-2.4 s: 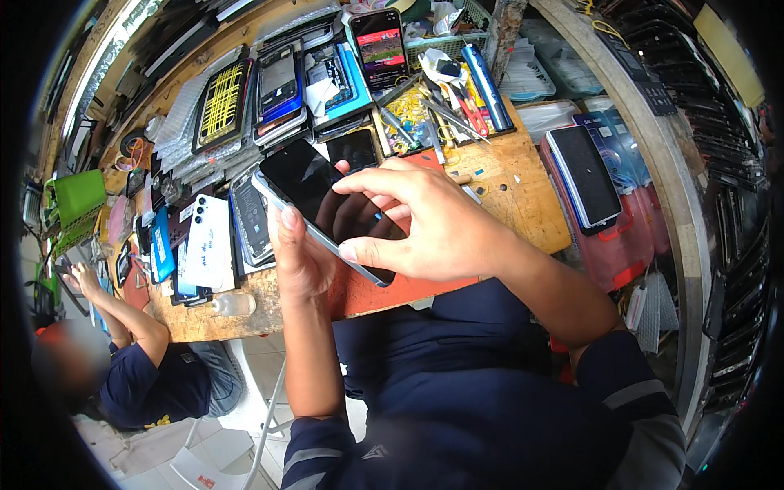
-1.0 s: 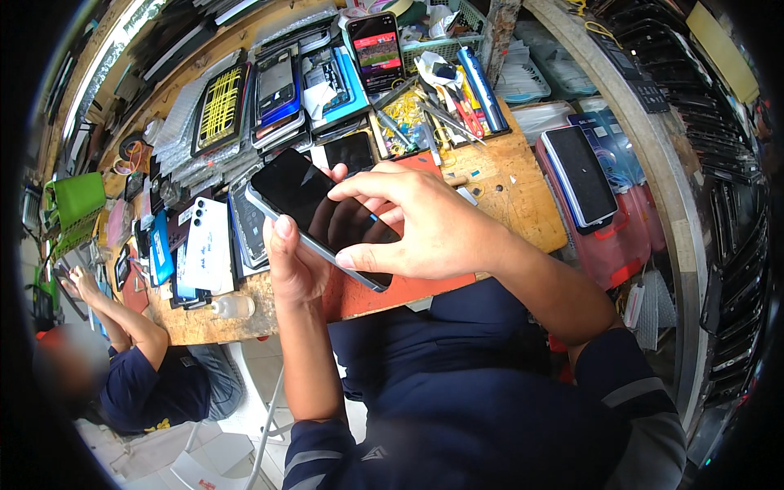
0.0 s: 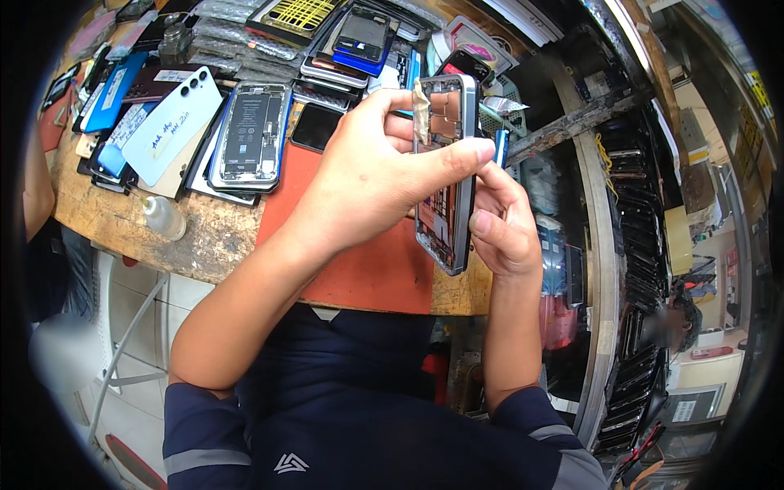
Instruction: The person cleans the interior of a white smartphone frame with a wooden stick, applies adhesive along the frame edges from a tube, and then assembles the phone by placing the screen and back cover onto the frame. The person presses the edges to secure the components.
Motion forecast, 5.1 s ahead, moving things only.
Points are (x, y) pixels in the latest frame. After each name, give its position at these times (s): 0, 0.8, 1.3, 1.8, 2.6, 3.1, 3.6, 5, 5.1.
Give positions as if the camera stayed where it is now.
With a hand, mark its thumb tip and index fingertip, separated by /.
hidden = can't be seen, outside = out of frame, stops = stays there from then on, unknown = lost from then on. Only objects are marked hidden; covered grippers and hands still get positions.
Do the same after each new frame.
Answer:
white smartphone frame: (441, 174) (337, 142) (338, 113) (340, 121) (341, 135) (352, 182) (340, 182) (322, 180) (325, 182)
black phone screen with copper backing: (467, 174) (513, 188) (442, 211) (385, 211) (469, 212) (406, 196) (360, 177) (345, 175) (344, 175)
left hand: (487, 147)/(440, 112) (383, 134)/(298, 95) (371, 112)/(283, 79) (369, 130)/(290, 88) (370, 122)/(315, 90) (351, 138)/(371, 115) (339, 137)/(365, 127) (273, 117)/(361, 130) (316, 139)/(352, 127)
right hand: (474, 220)/(447, 153) (527, 236)/(482, 159) (409, 309)/(426, 171) (376, 311)/(389, 167) (493, 279)/(451, 161) (408, 223)/(412, 153) (372, 232)/(386, 158) (347, 235)/(373, 158) (346, 238)/(372, 161)

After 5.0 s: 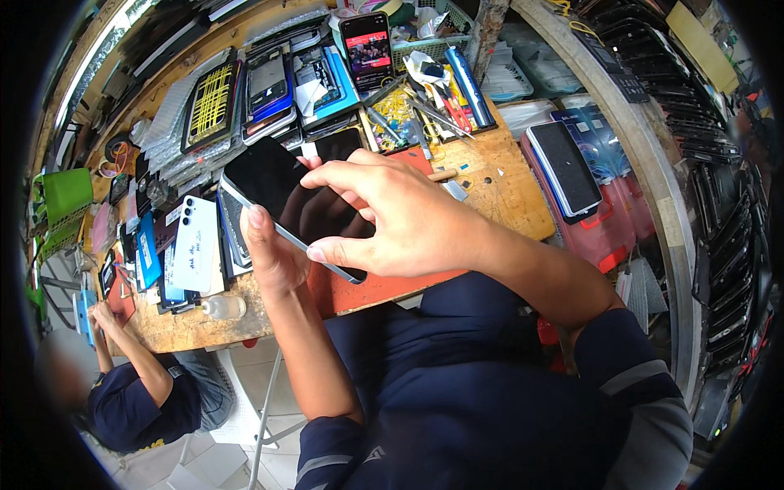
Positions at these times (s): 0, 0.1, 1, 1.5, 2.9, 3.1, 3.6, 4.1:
white smartphone frame: (294, 220) (294, 222) (303, 225) (321, 237) (327, 230) (323, 225) (312, 225) (304, 222)
black phone screen with copper backing: (301, 208) (300, 210) (305, 222) (323, 237) (328, 227) (325, 222) (313, 222) (304, 220)
left hand: (226, 212)/(303, 160) (250, 210)/(298, 161) (274, 249)/(246, 161) (266, 220)/(274, 178) (294, 203)/(283, 160) (284, 199)/(261, 162) (269, 196)/(262, 160) (262, 195)/(237, 166)
right hand: (322, 255)/(312, 182) (324, 257)/(313, 184) (346, 287)/(316, 204) (367, 281)/(326, 235) (363, 278)/(327, 211) (358, 262)/(342, 179) (381, 238)/(364, 244) (367, 267)/(357, 226)

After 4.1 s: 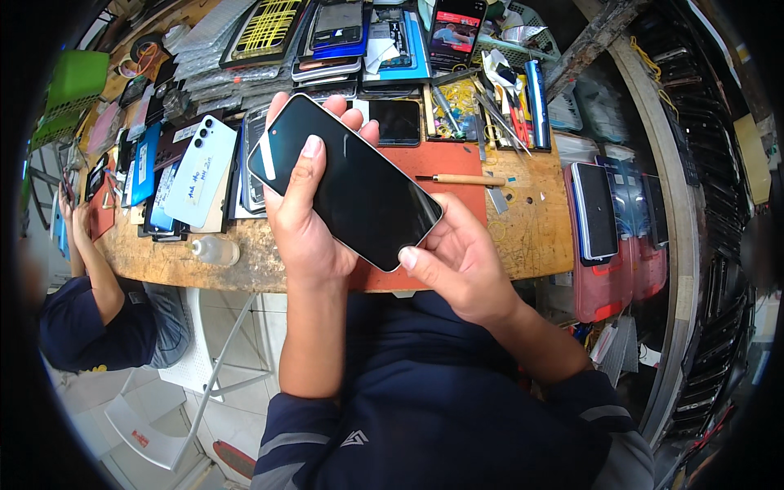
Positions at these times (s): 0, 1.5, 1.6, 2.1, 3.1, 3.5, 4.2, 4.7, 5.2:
white smartphone frame: (347, 184) (403, 222) (413, 225) (403, 201) (352, 142) (319, 143) (326, 145) (403, 184) (407, 188)
black phone screen with copper backing: (348, 181) (404, 221) (415, 224) (404, 200) (353, 141) (321, 142) (327, 143) (404, 183) (408, 188)
left hand: (312, 139)/(285, 97) (401, 193)/(352, 128) (418, 196)/(360, 129) (429, 171)/(385, 98) (259, 118)/(310, 73) (216, 131)/(259, 70) (279, 107)/(307, 76) (421, 147)/(376, 89) (381, 135)/(403, 86)
right hand: (401, 253)/(401, 205) (419, 184)/(417, 152) (423, 166)/(415, 152) (415, 115)/(422, 142) (348, 197)/(383, 101) (353, 207)/(373, 137) (372, 157)/(363, 140) (413, 109)/(405, 131) (362, 147)/(394, 108)

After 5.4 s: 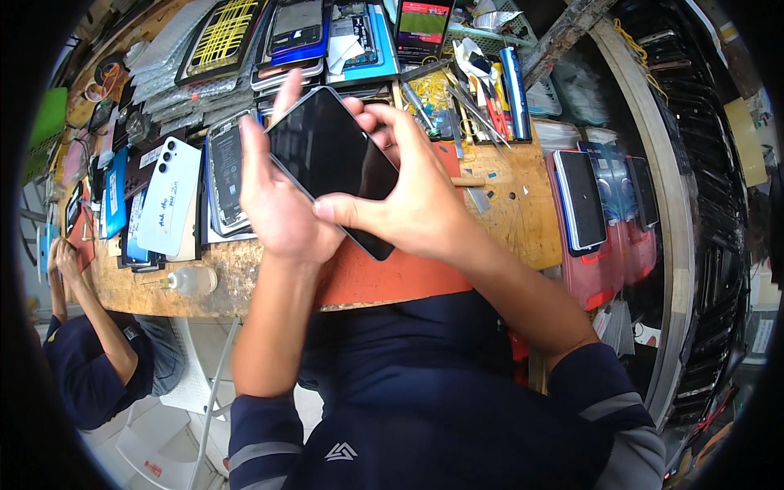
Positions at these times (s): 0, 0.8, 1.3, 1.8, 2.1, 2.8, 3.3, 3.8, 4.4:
white smartphone frame: (336, 173) (345, 210) (414, 255) (435, 265) (423, 248) (346, 220) (415, 257) (411, 257) (338, 216)
black phone screen with copper backing: (337, 170) (346, 208) (415, 255) (437, 265) (425, 249) (347, 218) (416, 257) (413, 257) (339, 214)
left hand: (237, 125)/(301, 74) (247, 174)/(299, 124) (417, 225)/(383, 155) (450, 250)/(421, 151) (352, 206)/(401, 134) (239, 177)/(291, 122) (412, 218)/(379, 148) (430, 238)/(398, 148) (222, 195)/(273, 134)
right hand: (322, 213)/(368, 117) (410, 244)/(411, 223) (427, 197)/(417, 172) (389, 241)/(411, 187) (370, 238)/(420, 133) (425, 246)/(413, 224) (418, 187)/(406, 155) (360, 249)/(383, 175) (385, 274)/(407, 204)

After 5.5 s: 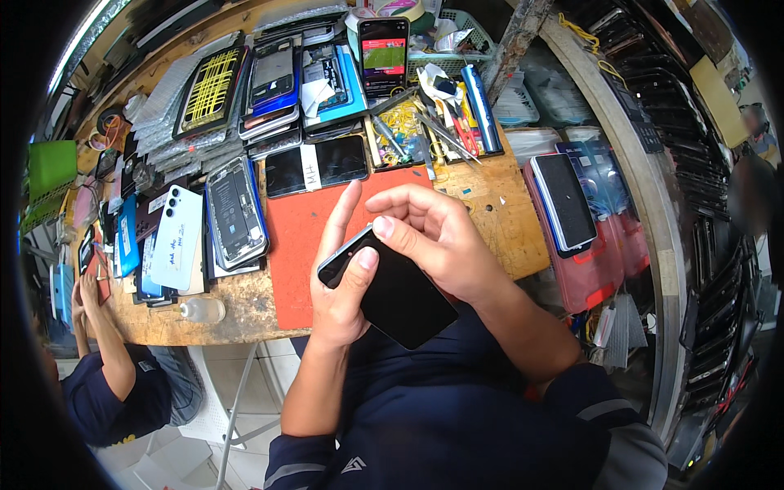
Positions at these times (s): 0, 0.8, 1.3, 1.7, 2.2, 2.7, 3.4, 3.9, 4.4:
white smartphone frame: (388, 287) (390, 275) (342, 247) (337, 246) (353, 247) (368, 252) (350, 243) (357, 244) (362, 239)
black phone screen with copper backing: (390, 287) (392, 275) (344, 244) (340, 243) (354, 245) (370, 250) (352, 241) stops
left hand: (375, 249)/(353, 187) (292, 272)/(347, 185) (232, 225)/(275, 164) (247, 216)/(286, 169) (284, 209)/(307, 164) (306, 206)/(322, 166) (300, 200)/(288, 162) (315, 209)/(279, 158) (320, 201)/(289, 158)
right hand: (373, 228)/(366, 207) (342, 286)/(354, 201) (386, 298)/(397, 234) (410, 258)/(413, 254) (424, 246)/(409, 260) (408, 195)/(391, 204) (401, 284)/(389, 256) (416, 286)/(403, 258) (410, 290)/(418, 227)

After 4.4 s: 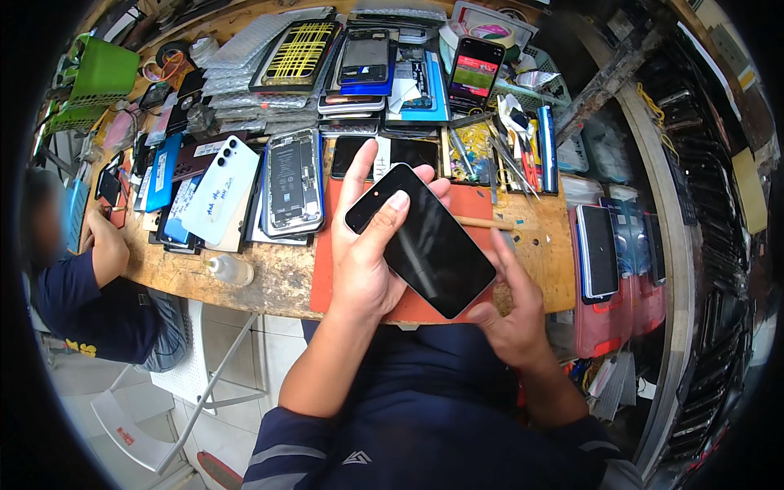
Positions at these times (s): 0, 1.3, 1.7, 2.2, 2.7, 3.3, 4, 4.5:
white smartphone frame: (420, 241) (430, 215) (408, 211) (400, 212) (386, 227) (389, 251) stops
left hand: (404, 195)/(371, 144) (414, 245)/(418, 222) (425, 264)/(401, 220) (425, 267)/(397, 221) (411, 277)/(373, 228) (380, 330)/(362, 287) (411, 308)/(413, 288) (408, 314)/(415, 289)
right hand: (457, 300)/(478, 243) (460, 282)/(442, 259) (434, 291)/(420, 264) (429, 292)/(414, 259) (426, 300)/(426, 258) (466, 279)/(468, 278) (454, 308)/(454, 290) (454, 310)/(454, 290)

